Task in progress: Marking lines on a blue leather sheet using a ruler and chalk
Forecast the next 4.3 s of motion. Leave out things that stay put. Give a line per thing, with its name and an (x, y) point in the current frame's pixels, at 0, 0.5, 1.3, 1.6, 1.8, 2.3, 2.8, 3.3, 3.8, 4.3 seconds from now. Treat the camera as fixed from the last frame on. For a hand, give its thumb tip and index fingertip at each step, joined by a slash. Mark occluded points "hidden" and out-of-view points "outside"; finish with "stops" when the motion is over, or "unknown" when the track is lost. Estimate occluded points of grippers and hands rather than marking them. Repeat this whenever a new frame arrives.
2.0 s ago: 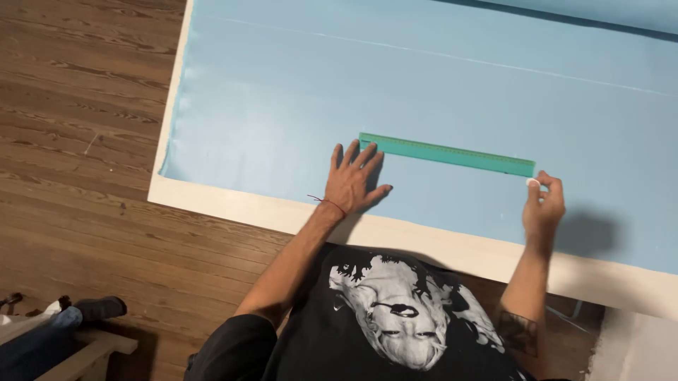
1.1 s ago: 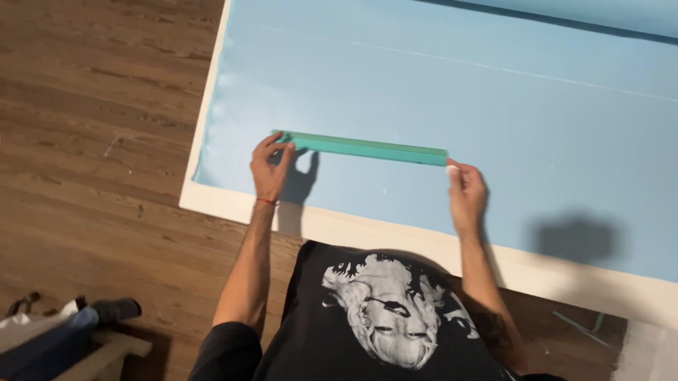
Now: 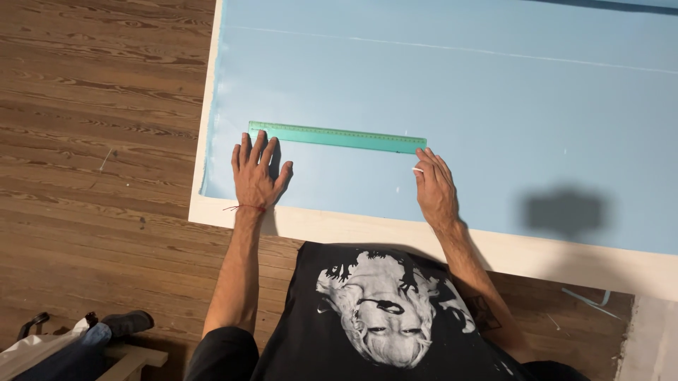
green plastic ruler: (338, 138) (338, 137) (338, 137) (337, 136) (330, 137) (327, 139) stops
white tailor's chalk: (417, 169) (417, 169) (419, 164) (419, 160) (403, 141) (260, 116) (265, 119) (269, 118) stops
left hand: (292, 159)/(276, 137) (292, 160)/(276, 137) (292, 163)/(276, 137) (289, 162)/(276, 136) (288, 168)/(277, 137) (284, 175)/(276, 140) stops
right hand: (414, 169)/(416, 168) (413, 169)/(416, 169) (415, 163)/(418, 163) (417, 159)/(418, 158) (402, 142)/(406, 140) (258, 120)/(259, 112) (266, 120)/(266, 116) (269, 120)/(270, 114) stops

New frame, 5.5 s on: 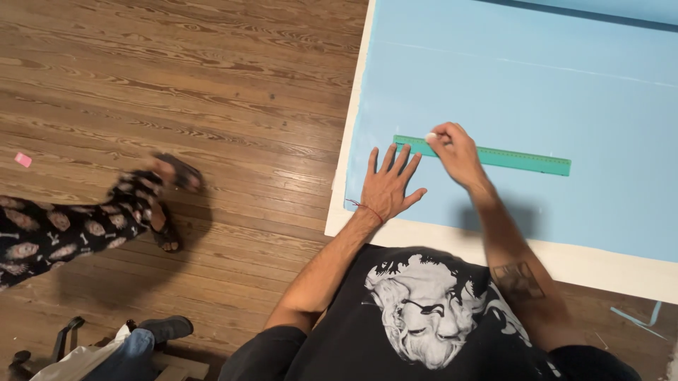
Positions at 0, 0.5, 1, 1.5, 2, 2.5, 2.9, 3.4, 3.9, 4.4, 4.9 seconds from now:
green plastic ruler: (482, 156) (484, 156) (485, 156) (488, 158) outside outside outside outside outside stops
white tailor's chalk: (430, 138) (413, 125) (583, 168) (575, 174) outside outside outside outside outside outside outside
left hand: (427, 189)/(419, 154) (429, 189)/(422, 154) (419, 178)/(407, 151) (411, 149)/(395, 138) (653, 245)/(650, 231) outside outside outside outside stops
right hand: (426, 137)/(431, 132) (412, 125)/(413, 116) (581, 166)/(586, 164) (573, 174)/(573, 173) outside outside outside outside outside outside outside

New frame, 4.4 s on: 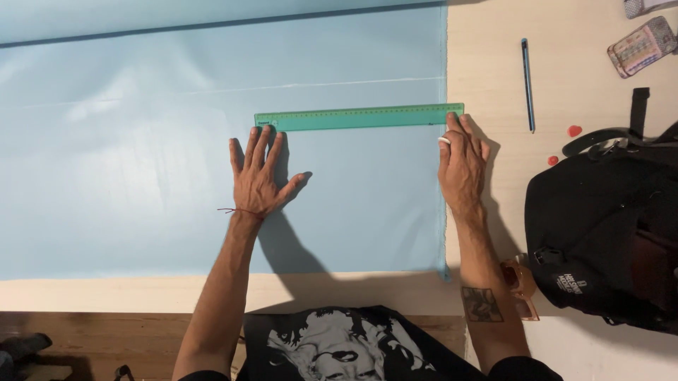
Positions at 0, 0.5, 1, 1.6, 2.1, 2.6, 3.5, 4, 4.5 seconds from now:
green plastic ruler: (359, 117) (362, 116) (363, 115) (365, 114) (363, 114) (354, 117) (345, 122) stops
white tailor's chalk: (444, 140) (445, 138) (445, 139) (446, 137) (447, 136) (317, 114) (269, 107) stops
right hand: (440, 141)/(444, 142) (441, 140)/(443, 141) (441, 140)/(444, 141) (441, 138)/(445, 139) (443, 136)/(445, 136) (314, 117)/(320, 103) (271, 110)/(270, 103) stops

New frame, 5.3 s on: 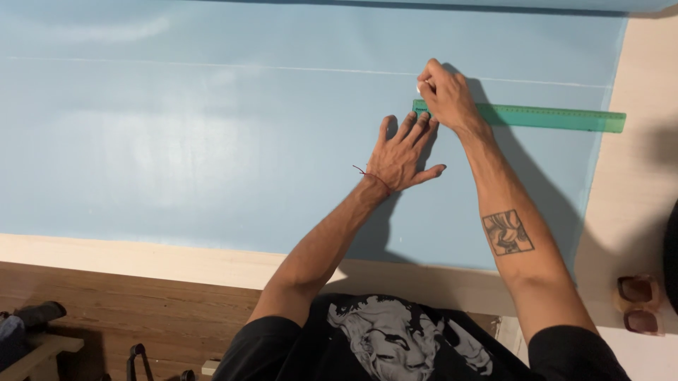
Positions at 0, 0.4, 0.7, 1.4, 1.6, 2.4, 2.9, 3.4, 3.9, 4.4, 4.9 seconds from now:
green plastic ruler: (519, 116) (519, 115) (519, 117) (521, 116) (520, 116) (519, 117) (519, 116) (520, 116) (522, 116) (510, 110) (383, 189)
white tailor's chalk: (420, 88) (420, 89) (418, 89) (428, 80) (428, 81) (421, 89) (422, 94) (422, 93) (603, 106) (614, 125) (467, 252)
left hand: (444, 167)/(433, 118) (444, 167)/(432, 118) (444, 167)/(432, 120) (445, 166)/(430, 123) (444, 167)/(433, 117) (445, 167)/(434, 117) (445, 167)/(434, 118) (446, 166)/(434, 116) (442, 163)/(434, 117) (428, 131)/(413, 109) (319, 134)/(293, 119)
right hand: (426, 84)/(425, 86) (426, 86)/(424, 85) (424, 85)/(424, 85) (427, 78)/(432, 76) (431, 84)/(433, 81) (428, 87)/(428, 89) (429, 92)/(428, 94) (425, 90)/(427, 91) (607, 107)/(606, 107) (618, 126)/(614, 124) (469, 255)/(465, 249)

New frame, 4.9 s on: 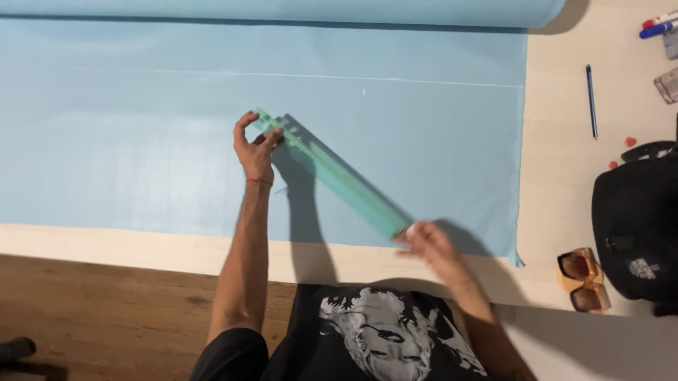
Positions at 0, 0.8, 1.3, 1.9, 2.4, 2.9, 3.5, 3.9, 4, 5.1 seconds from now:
green plastic ruler: (334, 175) (341, 162) (344, 156) stops
white tailor's chalk: (410, 231) (361, 278) (366, 272) (369, 271) (368, 271) (368, 271) (368, 271) (368, 270) (368, 270) (386, 173)
left hand: (279, 129)/(256, 115) (344, 189)/(345, 131) stops
right hand: (411, 232)/(409, 229) (357, 276)/(354, 282) (365, 273)/(359, 276) (369, 270)/(364, 274) (368, 271)/(364, 275) (368, 270)/(364, 274) (369, 271)/(364, 274) (370, 270)/(365, 273) (370, 270)/(365, 273) (388, 174)/(393, 171)

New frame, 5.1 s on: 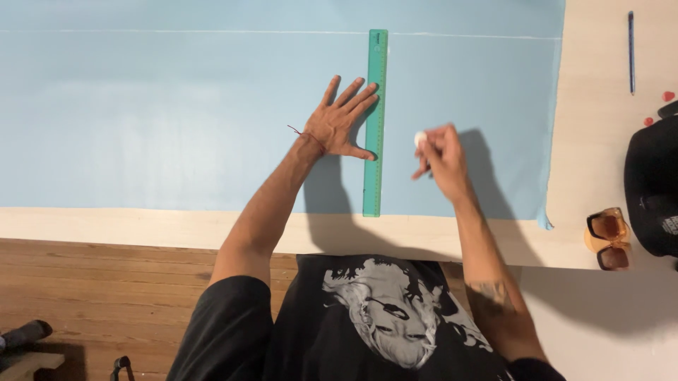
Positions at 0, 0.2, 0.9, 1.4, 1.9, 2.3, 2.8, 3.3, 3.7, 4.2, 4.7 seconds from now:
green plastic ruler: (375, 123) (376, 124) (376, 124) (377, 120) (329, 129) (302, 158) (298, 166) (321, 136) (332, 76) (322, 69) (322, 63)
white tailor's chalk: (420, 139) (417, 84) (391, 32) (386, 205) (385, 238) (375, 243) (388, 225) (418, 160) (429, 80) (416, 84) (412, 80)
left hand: (377, 161)/(378, 95) (377, 161)/(378, 95) (376, 163)/(379, 96) (378, 160)/(381, 94) (338, 165)/(323, 102) (267, 139)/(243, 120) (237, 121)/(223, 102) (242, 138)/(217, 113) (260, 99)/(240, 74) (252, 94)/(234, 73) (253, 94)/(235, 77)
right hand: (422, 140)/(427, 136) (418, 84)/(422, 80) (394, 32)/(397, 32) (384, 224)/(384, 218) (390, 241)/(387, 236) (378, 241)/(374, 226) (390, 223)/(384, 221) (423, 159)/(421, 160) (430, 75)/(431, 72) (417, 82)/(416, 79) (412, 80)/(411, 78)

